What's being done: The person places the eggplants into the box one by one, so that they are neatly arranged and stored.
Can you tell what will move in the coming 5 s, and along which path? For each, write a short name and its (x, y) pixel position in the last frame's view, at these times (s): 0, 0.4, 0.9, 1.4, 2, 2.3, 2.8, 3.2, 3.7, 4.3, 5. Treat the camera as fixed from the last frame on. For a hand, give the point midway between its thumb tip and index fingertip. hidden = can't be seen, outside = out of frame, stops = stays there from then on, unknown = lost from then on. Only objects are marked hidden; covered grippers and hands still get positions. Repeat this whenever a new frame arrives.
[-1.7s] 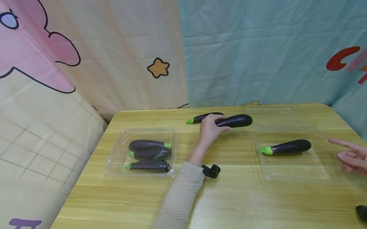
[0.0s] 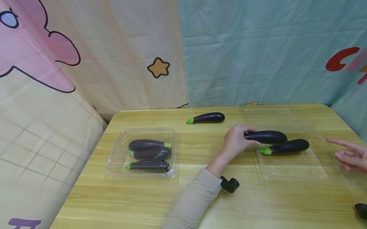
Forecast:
purple eggplant with green stem: (263, 137) (271, 142) (278, 146) (281, 151) (285, 153) (286, 154) (292, 154) (292, 154) (293, 155) stops
left hand: (259, 138) (268, 142) (275, 146) (278, 151) (283, 152) (284, 152) (288, 152) (288, 153) (286, 153) (285, 150) (258, 125)

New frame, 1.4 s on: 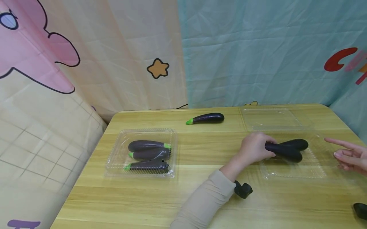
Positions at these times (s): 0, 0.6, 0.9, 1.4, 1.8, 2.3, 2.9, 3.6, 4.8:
purple eggplant with green stem: (280, 151) (285, 153) (286, 154) (291, 154) (291, 154) (292, 155) stops
left hand: (277, 151) (282, 152) (283, 152) (288, 152) (287, 153) (286, 153) (284, 150) (258, 125) (215, 113)

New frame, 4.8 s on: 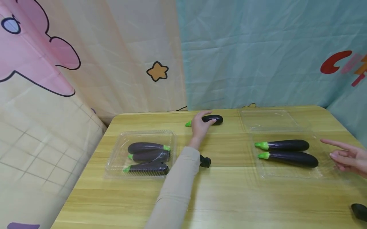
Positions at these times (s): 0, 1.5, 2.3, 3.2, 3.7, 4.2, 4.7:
purple eggplant with green stem: (206, 120) (205, 120) (207, 119) (214, 115) (221, 111) (230, 108) (239, 108)
left hand: (213, 115) (201, 118) (203, 120) (210, 116) (217, 112) (224, 110) (232, 109)

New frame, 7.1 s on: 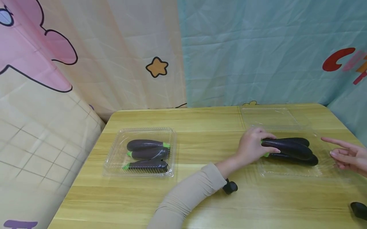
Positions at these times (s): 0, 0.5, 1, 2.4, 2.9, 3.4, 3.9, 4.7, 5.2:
purple eggplant with green stem: (285, 148) (285, 161) (287, 163) (293, 167) stops
left hand: (279, 146) (282, 161) (284, 162) (287, 163) (282, 151) (259, 133) (252, 130) (247, 126) (247, 127)

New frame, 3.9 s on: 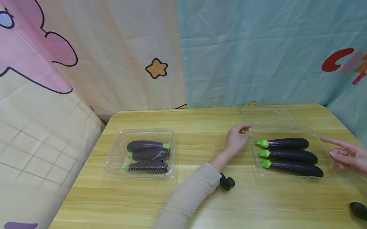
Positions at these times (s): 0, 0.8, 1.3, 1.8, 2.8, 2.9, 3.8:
clear plastic clamshell box: (280, 141) (280, 141) (281, 141) (281, 141) (286, 134) (287, 132) (291, 132)

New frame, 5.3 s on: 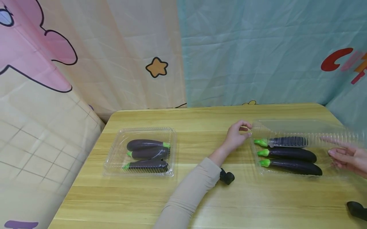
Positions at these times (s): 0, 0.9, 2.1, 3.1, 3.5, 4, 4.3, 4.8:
left hand: (251, 132) (251, 134) (253, 146) (257, 156) stops
right hand: (325, 146) (328, 144) (343, 156) (342, 160) stops

